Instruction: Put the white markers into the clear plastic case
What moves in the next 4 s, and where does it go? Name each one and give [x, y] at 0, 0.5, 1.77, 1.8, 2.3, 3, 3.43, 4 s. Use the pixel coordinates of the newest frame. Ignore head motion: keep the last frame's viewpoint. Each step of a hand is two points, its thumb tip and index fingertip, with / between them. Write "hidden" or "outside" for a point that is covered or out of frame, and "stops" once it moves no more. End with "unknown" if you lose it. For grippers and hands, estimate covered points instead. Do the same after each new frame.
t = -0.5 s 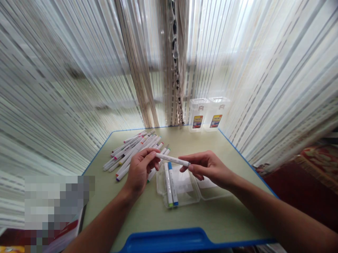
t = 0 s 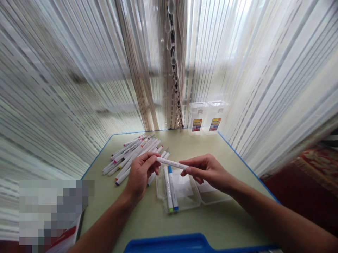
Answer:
white marker: [172, 163] [172, 161] [176, 156] [176, 156] [176, 156] [175, 159] [178, 162] [182, 165]
left hand: [158, 157]/[161, 158] [158, 157]/[160, 157] [164, 162]/[169, 155] [164, 163]/[169, 155] [165, 161]/[169, 156] [167, 163]/[166, 160] [170, 166]/[169, 162] [170, 169]/[175, 162]
right hand: [186, 171]/[177, 165] [188, 161]/[179, 161] [192, 149]/[188, 153] [192, 149]/[188, 153] [192, 150]/[188, 155] [188, 154]/[187, 158] [184, 164]/[184, 164] [182, 168]/[183, 166]

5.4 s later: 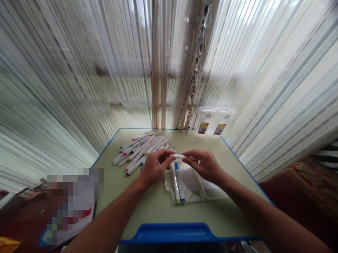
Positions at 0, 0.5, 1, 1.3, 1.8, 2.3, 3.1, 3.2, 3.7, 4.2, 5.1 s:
white marker: [180, 156] [175, 149] [177, 148] [179, 149] [180, 149] [184, 155] [186, 161] [187, 160] [187, 161] [184, 159] [173, 153]
left hand: [176, 158]/[176, 154] [163, 149]/[164, 147] [164, 149]/[166, 146] [166, 151]/[169, 147] [168, 151]/[169, 149] [179, 159]/[178, 156] [183, 170]/[185, 160] [184, 170]/[184, 160] [183, 167]/[183, 162] [179, 160]/[177, 159] [162, 147]/[162, 148]
right hand: [183, 159]/[180, 157] [187, 154]/[180, 150] [192, 147]/[184, 147] [195, 144]/[189, 146] [194, 145]/[189, 148] [183, 158]/[185, 157] [181, 162]/[193, 168] [180, 162]/[193, 168] [179, 162]/[188, 168] [180, 161]/[182, 163] [185, 157]/[177, 153]

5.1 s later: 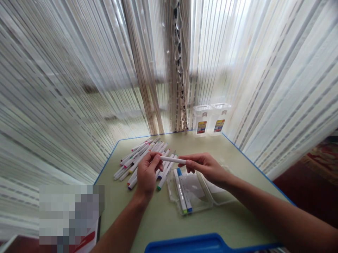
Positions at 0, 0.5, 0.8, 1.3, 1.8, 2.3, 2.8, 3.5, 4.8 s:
white marker: [173, 160] [177, 155] [178, 156] [180, 160] [183, 167] [183, 162] [176, 158] [177, 154] [178, 159]
left hand: [160, 156]/[162, 157] [163, 158]/[167, 154] [166, 158]/[168, 156] [174, 163]/[171, 163] [182, 173]/[173, 172] [176, 164]/[172, 163] [167, 156]/[165, 156] [162, 155]/[165, 152] [170, 160]/[171, 159]
right hand: [185, 164]/[178, 159] [192, 151]/[185, 152] [192, 151]/[185, 153] [188, 158]/[188, 161] [182, 169]/[190, 169] [183, 165]/[187, 166] [187, 160]/[178, 156] [193, 151]/[184, 151] [188, 157]/[183, 158]

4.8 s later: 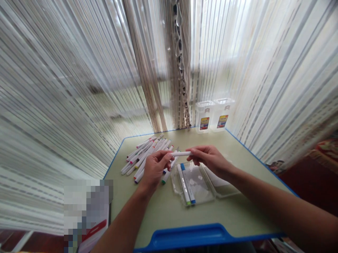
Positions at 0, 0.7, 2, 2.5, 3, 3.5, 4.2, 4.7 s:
white marker: [181, 154] [188, 162] [187, 150] [185, 154] [184, 157] [182, 155] [180, 152] [181, 152]
left hand: [172, 155]/[174, 154] [187, 168]/[183, 167] [188, 149]/[188, 149] [186, 153]/[187, 153] [189, 157]/[187, 156] [182, 151]/[182, 154] [176, 147]/[176, 151] [174, 144]/[173, 149]
right hand: [191, 151]/[185, 153] [185, 166]/[189, 163] [192, 155]/[190, 151] [193, 158]/[192, 157] [190, 159]/[192, 160] [189, 158]/[188, 157] [191, 153]/[184, 152] [192, 155]/[180, 151]

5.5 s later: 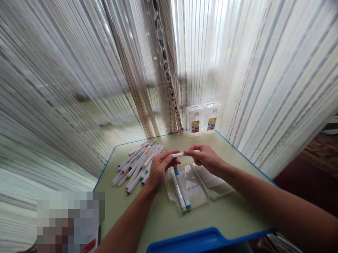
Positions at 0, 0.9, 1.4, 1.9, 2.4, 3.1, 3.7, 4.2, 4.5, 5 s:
left hand: [174, 155]/[180, 152] [176, 156]/[180, 154] [180, 159]/[184, 157] [182, 160]/[182, 157] [170, 151]/[171, 153] [165, 150]/[168, 152] [171, 151]/[173, 155] [171, 153]/[177, 149] [173, 153]/[176, 150] [178, 157]/[175, 157]
right hand: [185, 152]/[189, 155] [184, 154]/[187, 156] [182, 160]/[187, 158] [181, 159]/[183, 161] [183, 155]/[179, 153] [188, 151]/[179, 149] [188, 146]/[184, 147] [191, 141]/[190, 146] [191, 142]/[188, 147] [184, 151]/[186, 156]

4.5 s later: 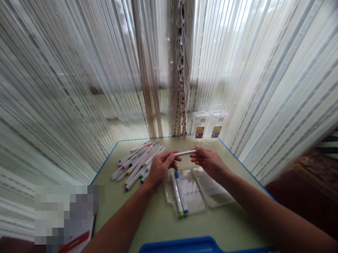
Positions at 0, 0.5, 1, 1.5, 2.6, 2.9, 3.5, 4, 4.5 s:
white marker: [184, 153] [183, 158] [185, 161] [179, 156] [186, 150] [186, 151] [184, 157] [183, 157] [177, 153]
left hand: [176, 155]/[179, 152] [181, 159]/[178, 160] [184, 163]/[180, 163] [174, 154]/[174, 154] [173, 155]/[179, 150] [175, 155]/[179, 152] [180, 158]/[177, 159] [180, 159]/[177, 159] [168, 147]/[170, 146]
right hand: [195, 146]/[192, 151] [188, 155]/[189, 160] [184, 163]/[187, 164] [188, 156]/[181, 156] [199, 143]/[192, 146] [199, 144]/[193, 148] [188, 158]/[186, 157] [188, 158]/[186, 158] [186, 161]/[178, 158]

